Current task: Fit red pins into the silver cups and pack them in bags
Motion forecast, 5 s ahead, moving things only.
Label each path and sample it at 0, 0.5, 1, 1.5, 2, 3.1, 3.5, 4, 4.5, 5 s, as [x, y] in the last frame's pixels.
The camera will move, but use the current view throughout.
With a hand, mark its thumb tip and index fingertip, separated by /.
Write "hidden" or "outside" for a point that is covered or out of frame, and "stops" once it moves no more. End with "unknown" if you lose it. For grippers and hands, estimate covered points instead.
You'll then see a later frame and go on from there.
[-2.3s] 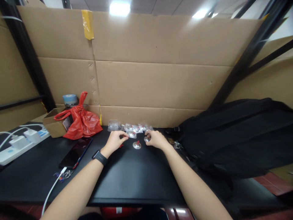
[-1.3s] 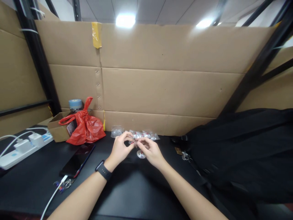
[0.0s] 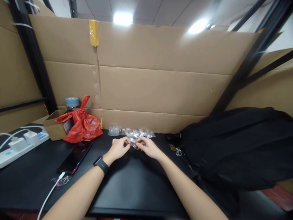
silver cup: [134, 142] [134, 143] [138, 143] [142, 138] [148, 138] [141, 147] [139, 144] [139, 142] [137, 145] hidden
small red pin: [130, 144] [131, 143] [136, 143] [141, 139] [147, 139] hidden hidden hidden hidden hidden
clear plastic bag: [116, 130] [116, 130] [116, 130] [116, 131] [141, 149] [139, 152] [138, 151] stops
left hand: [130, 145]/[130, 146] [132, 144]/[132, 146] [117, 140]/[117, 138] [114, 136]/[118, 134] [137, 157]/[137, 157] [137, 164]/[140, 158] [137, 163]/[140, 159] [136, 162]/[139, 160] [130, 152]/[132, 150] [132, 154]/[134, 151]
right hand: [136, 144]/[137, 145] [135, 142]/[133, 139] [134, 146]/[134, 140] [138, 142]/[138, 136] [146, 142]/[145, 140] [142, 154]/[139, 148] [139, 149]/[136, 143] [140, 146]/[140, 143] [144, 150]/[140, 148] [141, 147]/[141, 149]

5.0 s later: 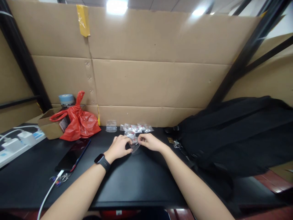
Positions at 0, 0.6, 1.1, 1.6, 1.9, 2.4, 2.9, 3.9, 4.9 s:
silver cup: hidden hidden hidden hidden hidden hidden hidden [147, 138] [134, 137]
clear plastic bag: [135, 145] [133, 142] [133, 141] [131, 140] [132, 144] [136, 143] [142, 134] hidden hidden
left hand: [131, 150]/[132, 147] [128, 143]/[127, 147] [131, 146]/[133, 141] [126, 142]/[128, 136] [128, 143]/[128, 139] [128, 143]/[130, 141] [119, 144]/[118, 146] [122, 138]/[122, 137] [131, 138]/[132, 139]
right hand: [139, 143]/[139, 144] [139, 142]/[141, 146] [135, 145]/[133, 140] [135, 143]/[134, 138] [145, 143]/[142, 140] [140, 148]/[135, 145] [143, 138]/[139, 136] [148, 145]/[144, 138] [135, 143]/[133, 133]

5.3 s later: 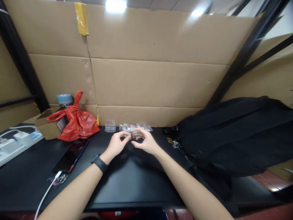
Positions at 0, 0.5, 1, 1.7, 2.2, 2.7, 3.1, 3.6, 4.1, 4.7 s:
right hand: [133, 143]/[132, 133] [133, 142]/[134, 132] [134, 142]/[135, 130] [135, 143]/[136, 130] [136, 140]/[136, 129] [136, 139]/[137, 132] stops

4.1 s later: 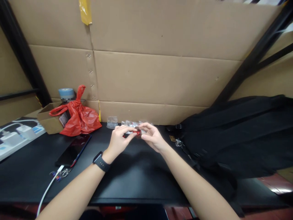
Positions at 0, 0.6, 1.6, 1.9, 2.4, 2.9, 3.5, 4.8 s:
silver cup: [139, 131] [138, 132] [136, 134] [136, 134] [137, 133] [135, 132] [134, 133] [134, 135]
left hand: [136, 133]/[137, 132] [137, 134]/[137, 133] [136, 135]/[136, 135] [137, 137]/[138, 137] [139, 135]/[137, 134] [137, 133]/[130, 130] [135, 134]/[129, 128] [134, 140]/[135, 137]
right hand: [140, 137]/[140, 127] [140, 139]/[140, 128] [137, 142]/[138, 133] [138, 143]/[138, 135] [137, 142]/[139, 132] [136, 140]/[138, 132] [135, 140]/[136, 134] [136, 134]/[135, 137]

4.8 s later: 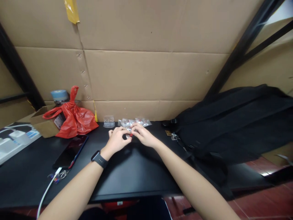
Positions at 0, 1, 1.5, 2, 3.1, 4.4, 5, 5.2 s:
silver cup: [130, 133] [129, 143] [129, 143] [129, 143] [129, 143] hidden hidden hidden
silver cup: hidden [148, 135] [145, 131] [129, 129] [129, 130] [129, 133] [131, 134] [135, 132]
small red pin: hidden hidden [121, 131] [127, 129] [132, 131] [125, 131] [127, 133] [129, 135]
left hand: [131, 138]/[132, 135] [118, 133]/[118, 135] [124, 133]/[124, 131] [129, 131]/[129, 131] [132, 136]/[131, 127] [128, 134]/[127, 134] [131, 136]/[129, 136] [125, 133]/[125, 128]
right hand: [132, 132]/[132, 134] [150, 141]/[145, 134] [147, 138]/[141, 131] [130, 137]/[129, 126] [134, 131]/[134, 135] [129, 133]/[131, 133] [128, 135]/[130, 132] [129, 136]/[131, 132]

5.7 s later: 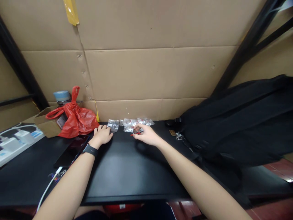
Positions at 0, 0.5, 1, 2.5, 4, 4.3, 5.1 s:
silver cup: [138, 131] [141, 132] [142, 136] [132, 133] hidden hidden hidden
small red pin: [136, 130] [141, 131] [144, 136] hidden hidden hidden hidden
clear plastic bag: [113, 126] [131, 138] [137, 140] [131, 138] [129, 133] [129, 135] [143, 136]
left hand: [113, 133]/[111, 131] [127, 148]/[130, 144] [131, 153]/[137, 145] [128, 152]/[135, 147] [123, 135]/[126, 132] [126, 138]/[127, 134] [130, 138]/[129, 143]
right hand: [134, 136]/[134, 132] [141, 138]/[137, 133] [143, 144]/[139, 138] [132, 136]/[130, 133] [136, 134]/[131, 133] [133, 140]/[130, 135] [143, 134]/[148, 137]

